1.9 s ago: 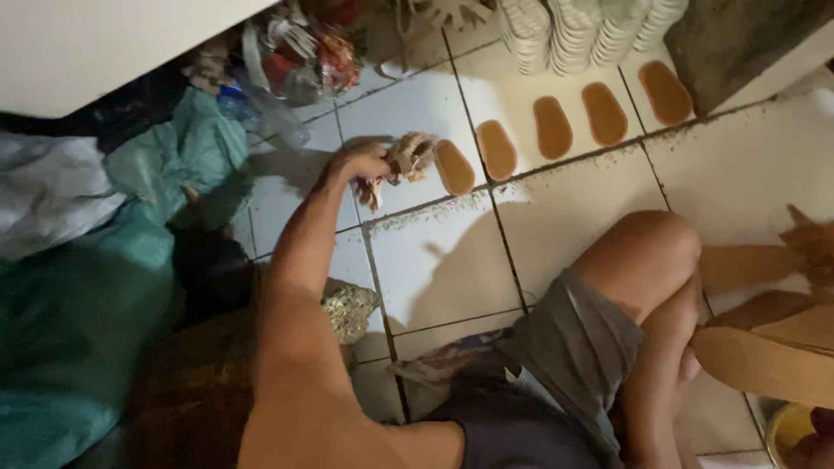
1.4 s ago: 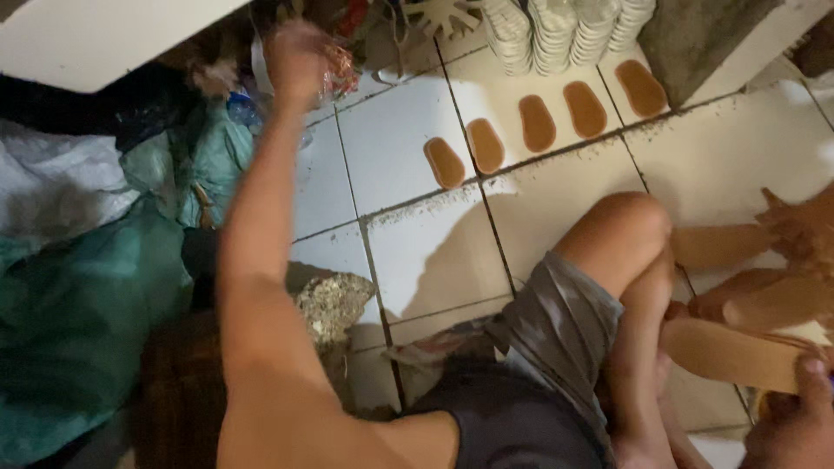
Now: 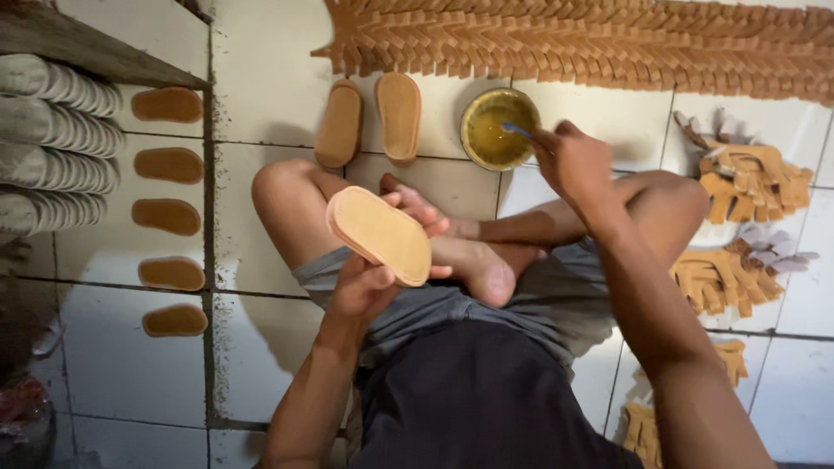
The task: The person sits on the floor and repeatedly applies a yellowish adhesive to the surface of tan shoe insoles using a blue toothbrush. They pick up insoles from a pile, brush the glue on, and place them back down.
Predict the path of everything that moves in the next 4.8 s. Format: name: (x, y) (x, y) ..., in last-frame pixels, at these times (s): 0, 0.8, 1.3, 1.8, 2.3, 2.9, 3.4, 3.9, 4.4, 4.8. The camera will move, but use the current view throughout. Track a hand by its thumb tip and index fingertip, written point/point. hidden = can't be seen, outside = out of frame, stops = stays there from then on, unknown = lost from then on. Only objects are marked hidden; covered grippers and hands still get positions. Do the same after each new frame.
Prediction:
blue toothbrush: (517, 132) (537, 252) (573, 253) (520, 277) (510, 292) (536, 290) (548, 275) (534, 315) (606, 272) (579, 288)
tan insole: (380, 234) (508, 256) (508, 288) (516, 248) (534, 239) (512, 297) (520, 271) (520, 240) (490, 230) (478, 301)
left hand: (394, 272)/(401, 198) (472, 304)/(536, 235) (480, 341)/(527, 258) (536, 287)/(494, 240) (549, 277)/(513, 231) (475, 359)/(534, 289) (485, 330)/(544, 271) (480, 306)/(552, 254) (499, 256)/(514, 204) (547, 246)/(484, 195)
right hand: (539, 149)/(538, 143) (576, 256)/(578, 240) (601, 255)/(607, 240) (560, 279)/(561, 266) (552, 289)/(556, 292) (575, 282)/(580, 273) (585, 281)/(583, 266) (568, 309)/(560, 308) (633, 297)/(637, 275) (619, 302)/(628, 282)

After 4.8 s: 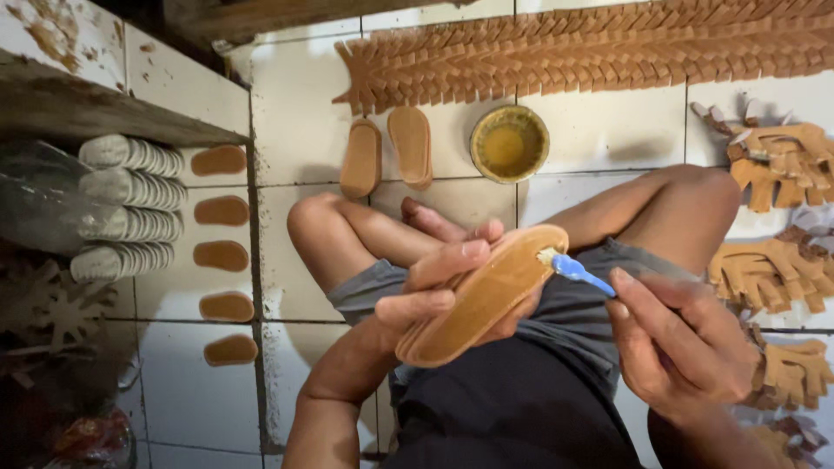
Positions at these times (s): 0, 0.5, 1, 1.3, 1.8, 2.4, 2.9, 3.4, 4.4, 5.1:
blue toothbrush: (580, 274) (570, 271) (592, 225) (574, 186) (523, 203) (454, 227) (546, 213) (562, 166) (640, 160) (597, 216)
tan insole: (485, 296) (514, 253) (417, 205) (241, 299) (233, 402) stops
tan insole: hidden hidden hidden (222, 339) (216, 433) (452, 298) (537, 290) (528, 246) (564, 227) (599, 331)
left hand: (541, 235)/(474, 194) (538, 270)/(470, 235) (428, 245)/(396, 206) (255, 321)/(257, 308) (227, 410)/(228, 412) (461, 279)/(476, 285) (517, 283)/(562, 264) (384, 180)/(391, 190) (358, 140)/(353, 134) (580, 332)/(632, 301)
right hand: (624, 284)/(623, 261) (586, 280)/(587, 273) (605, 247)/(597, 239) (545, 188)/(539, 194) (517, 187)/(517, 193) (467, 245)/(457, 226) (542, 237)/(532, 224) (551, 197)/(542, 187) (614, 187)/(603, 178) (586, 253)/(575, 239)

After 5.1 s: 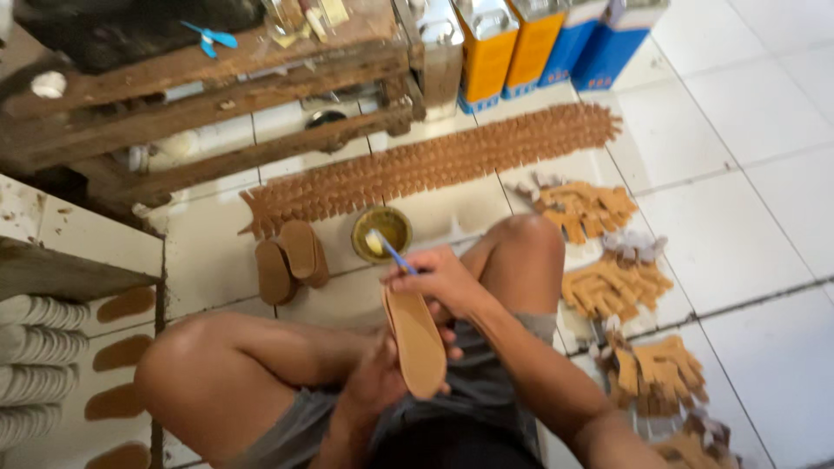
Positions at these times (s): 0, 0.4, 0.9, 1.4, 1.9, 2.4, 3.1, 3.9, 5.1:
blue toothbrush: (396, 257) (428, 236) (361, 248) (395, 239) (380, 235) (470, 171) (357, 299) (368, 262) (358, 291)
tan insole: (417, 341) (433, 314) (375, 307) (280, 270) (282, 271) (260, 261) (341, 247) (325, 227) (329, 243)
left hand: (385, 335)/(432, 309) (405, 308)/(446, 288) (343, 308)/(383, 278) (277, 286)/(288, 243) (261, 282)/(290, 246) (233, 274)/(273, 239) (297, 276)/(345, 243) (328, 269)/(283, 211) (307, 281)/(332, 227)
right hand: (396, 284)/(389, 278) (421, 264)/(414, 257) (362, 262)/(357, 255) (410, 248)/(410, 246) (388, 239)/(392, 238) (487, 197)/(480, 186) (386, 280)/(371, 266) (398, 260)/(389, 244) (386, 285)/(369, 267)

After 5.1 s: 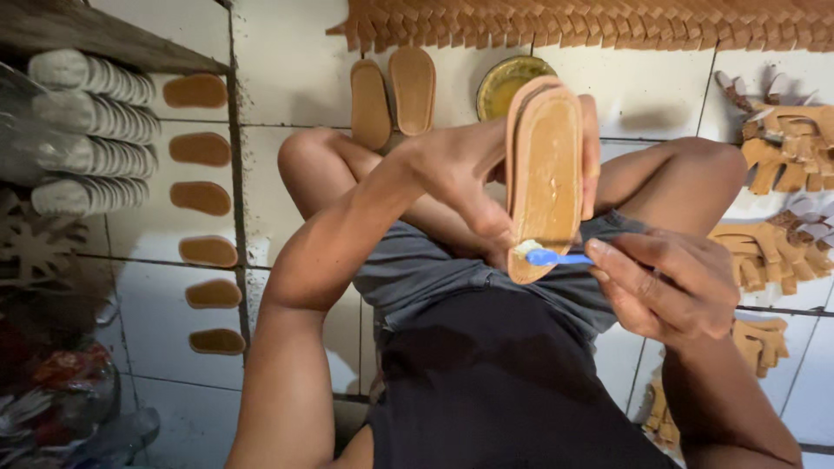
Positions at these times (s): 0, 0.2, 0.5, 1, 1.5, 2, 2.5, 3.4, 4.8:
blue toothbrush: (558, 258) (557, 272) (652, 221) (639, 203) (573, 203) (581, 128) hidden hidden (677, 161)
tan insole: (546, 182) (557, 177) (537, 161) (523, 229) (540, 184) (400, 98) (191, 281) (215, 385) (215, 385)
tan insole: hidden hidden hidden hidden hidden (386, 151) (182, 322) hidden (496, 181)
left hand: (514, 247)/(584, 181) (514, 235)/(593, 175) (551, 229)/(581, 156) (587, 216)/(555, 188) (569, 214)/(512, 171) (398, 137)/(386, 101) (193, 300)/(193, 297) (190, 403)/(185, 410) (440, 175)/(502, 156)
right hand: (596, 260)/(596, 242) (597, 269)/(595, 254) (667, 242)/(675, 226) (659, 238)/(678, 213) (601, 224)/(604, 215) (594, 157)/(582, 136) (501, 140)/(493, 133) (497, 116)/(491, 117) (686, 178)/(691, 148)

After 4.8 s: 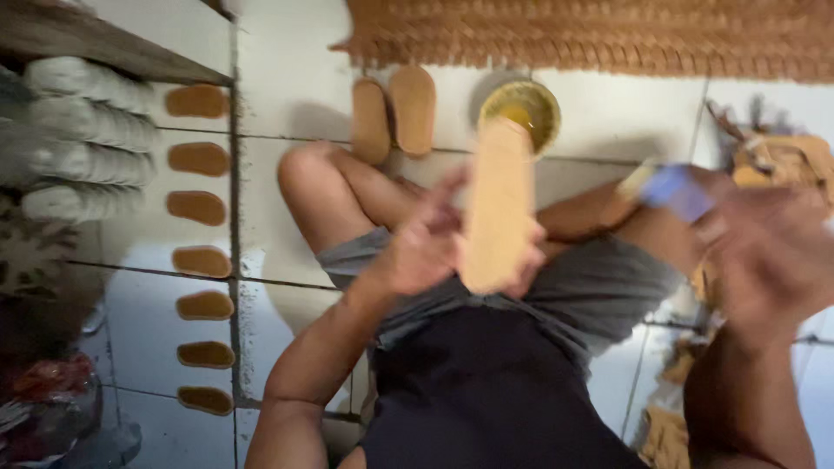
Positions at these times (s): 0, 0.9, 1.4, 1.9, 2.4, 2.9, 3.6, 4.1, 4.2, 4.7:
blue toothbrush: (675, 193) (596, 242) (522, 269) (542, 267) (542, 285) (564, 305) (622, 251) (549, 259) (504, 300) hidden
tan insole: (499, 206) (519, 282) (545, 209) (563, 216) (527, 250) (533, 218) (515, 270) (539, 230) (527, 224) (245, 233)
left hand: (445, 198)/(505, 182) (483, 325)/(531, 220) (523, 222)/(563, 163) (535, 264)/(560, 184) (495, 311)/(558, 249) (503, 277)/(565, 209) (455, 262)/(527, 228) (515, 249)/(523, 184) (522, 234)/(524, 176) (255, 267)/(251, 254)
right hand: (683, 210)/(689, 181) (625, 246)/(632, 224) (575, 265)/(578, 251) (572, 270)/(572, 266) (586, 281)/(584, 269) (613, 304)/(608, 293) (644, 280)/(657, 265) (584, 258)/(592, 262) (561, 279)/(566, 269) (454, 186)/(450, 175)

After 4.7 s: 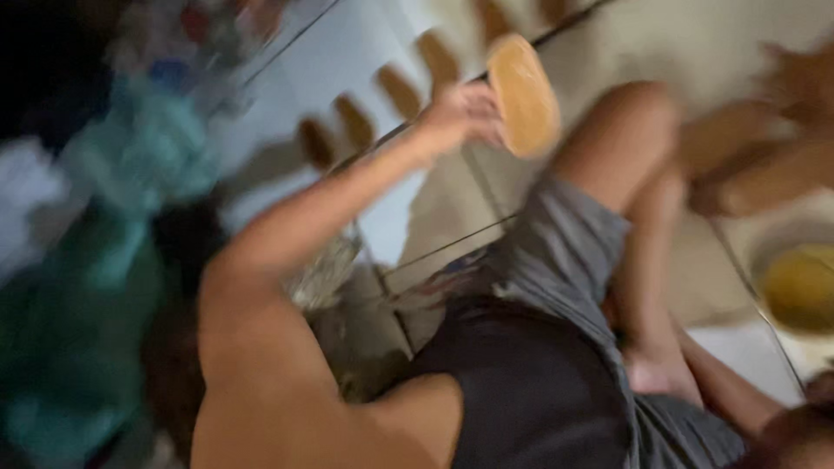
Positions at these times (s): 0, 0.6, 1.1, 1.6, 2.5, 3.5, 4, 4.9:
blue toothbrush: hidden hidden hidden outside outside outside outside (828, 340)
stack of tan insoles: (717, 137) (717, 137) (717, 137) (717, 137) (726, 120) (765, 122) (753, 119) (726, 116)
stack of tan insoles: (769, 180) (769, 180) (769, 180) (769, 180) (769, 180) (769, 180) (791, 175) (748, 182)
left hand: (495, 128)/(501, 113) (283, 166)/(259, 169) (307, 160)/(267, 147) (598, 77)/(608, 29) (755, 117)/(740, 110) (776, 127)/(815, 77) (788, 211)/(825, 167) (682, 161)/(683, 157)
right hand: (721, 276)/(728, 264) (682, 214)/(688, 207) (787, 264)/(799, 254) outside (824, 372)/(833, 364) (818, 368)/outside (820, 368)/outside (811, 362)/(833, 358)

